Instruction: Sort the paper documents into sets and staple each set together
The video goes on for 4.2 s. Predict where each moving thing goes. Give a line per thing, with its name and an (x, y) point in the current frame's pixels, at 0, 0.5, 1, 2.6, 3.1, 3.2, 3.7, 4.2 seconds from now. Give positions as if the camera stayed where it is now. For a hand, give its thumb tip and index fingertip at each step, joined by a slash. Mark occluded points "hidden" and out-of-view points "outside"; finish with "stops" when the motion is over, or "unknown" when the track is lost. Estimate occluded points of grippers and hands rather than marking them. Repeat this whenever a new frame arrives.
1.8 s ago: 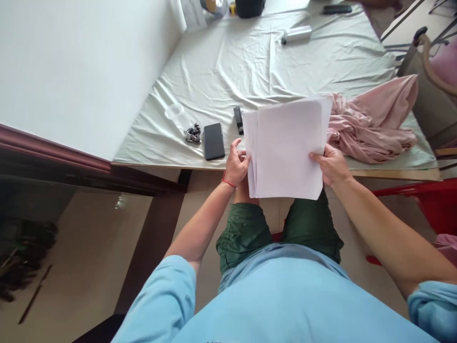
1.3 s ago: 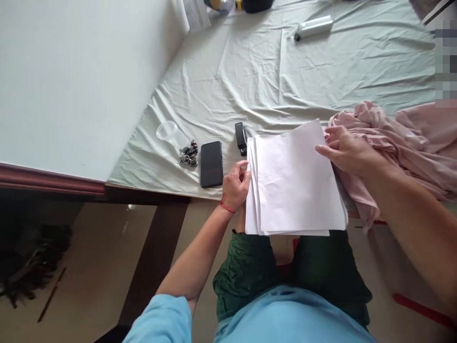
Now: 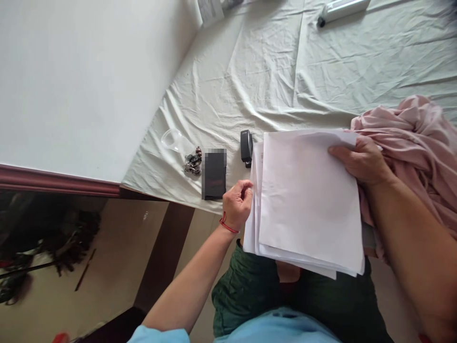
left hand: (249, 189)/(253, 188) (249, 188)/(254, 186) (248, 189)/(254, 189) (251, 187)/(242, 181) (253, 184)/(246, 176) (254, 184)/(250, 180) (251, 183)/(251, 187) (254, 185)/(251, 189)

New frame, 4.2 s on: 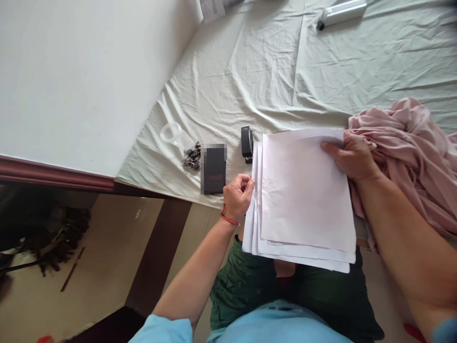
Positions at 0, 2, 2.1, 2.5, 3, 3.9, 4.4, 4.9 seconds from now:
stack of white paper sheets: (302, 197) (300, 195) (300, 198) (298, 203) (299, 201) (292, 202) (291, 207) (290, 208)

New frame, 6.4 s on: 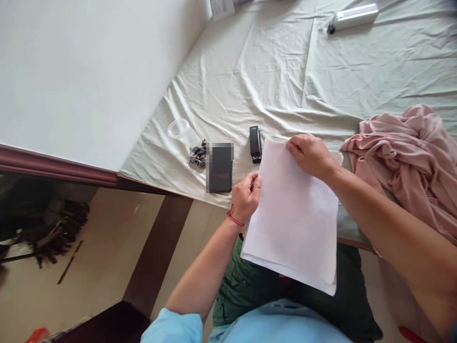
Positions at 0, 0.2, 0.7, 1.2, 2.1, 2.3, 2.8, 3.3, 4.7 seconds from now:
stack of white paper sheets: (294, 213) (293, 213) (293, 216) (291, 220) stops
left hand: (260, 179)/(260, 183) (259, 179)/(260, 187) (261, 181)/(261, 187) (258, 176)/(258, 186) (257, 175)/(257, 186) (258, 176)/(257, 186) (257, 174)/(254, 188) (261, 179)/(260, 186) (257, 177)/(253, 189)
right hand: (288, 144)/(288, 154) (288, 148)/(283, 151) (283, 144)/(283, 154) (276, 153)/(268, 150) (274, 151)/(273, 158) (276, 151)/(274, 158) (279, 153)/(275, 159) (281, 157)/(278, 162) (274, 158)/(272, 161)

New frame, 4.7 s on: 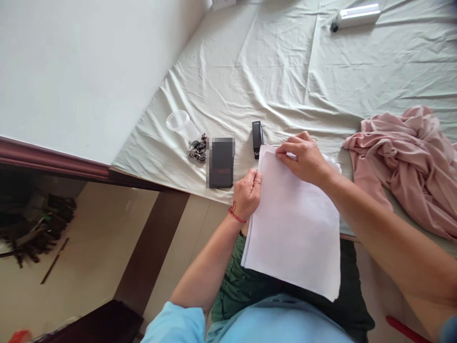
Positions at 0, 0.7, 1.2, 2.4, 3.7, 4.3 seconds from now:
right hand: (278, 153)/(275, 157) (281, 147)/(277, 152) (279, 147)/(274, 150) (276, 145)/(273, 150) (271, 151)/(278, 161) (265, 155)/(254, 151)

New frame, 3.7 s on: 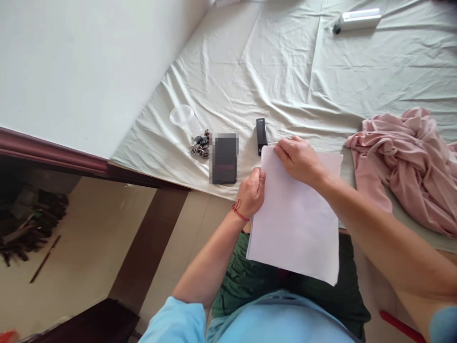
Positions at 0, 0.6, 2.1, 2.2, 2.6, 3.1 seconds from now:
stack of white paper sheets: (296, 212) (293, 211) (293, 213) (293, 211) (296, 214) (303, 196)
left hand: (266, 172)/(263, 180) (264, 169)/(259, 182) (258, 166)/(260, 174) (258, 167)/(261, 174) (260, 171)/(256, 185) (265, 166)/(259, 179)
right hand: (276, 147)/(282, 157) (271, 150)/(260, 147) (275, 147)/(257, 142) (275, 147)/(256, 142) (307, 137)/(300, 125) (345, 157)/(328, 152)

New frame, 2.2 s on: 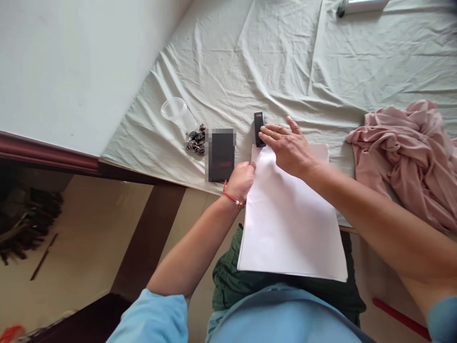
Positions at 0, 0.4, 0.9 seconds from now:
stack of white paper sheets: (292, 210) (295, 213) (302, 194)
left hand: (256, 164)/(259, 171) (258, 169)/(254, 183) (263, 164)/(257, 178)
right hand: (274, 143)/(254, 138) (307, 133)/(299, 121) (346, 155)/(328, 149)

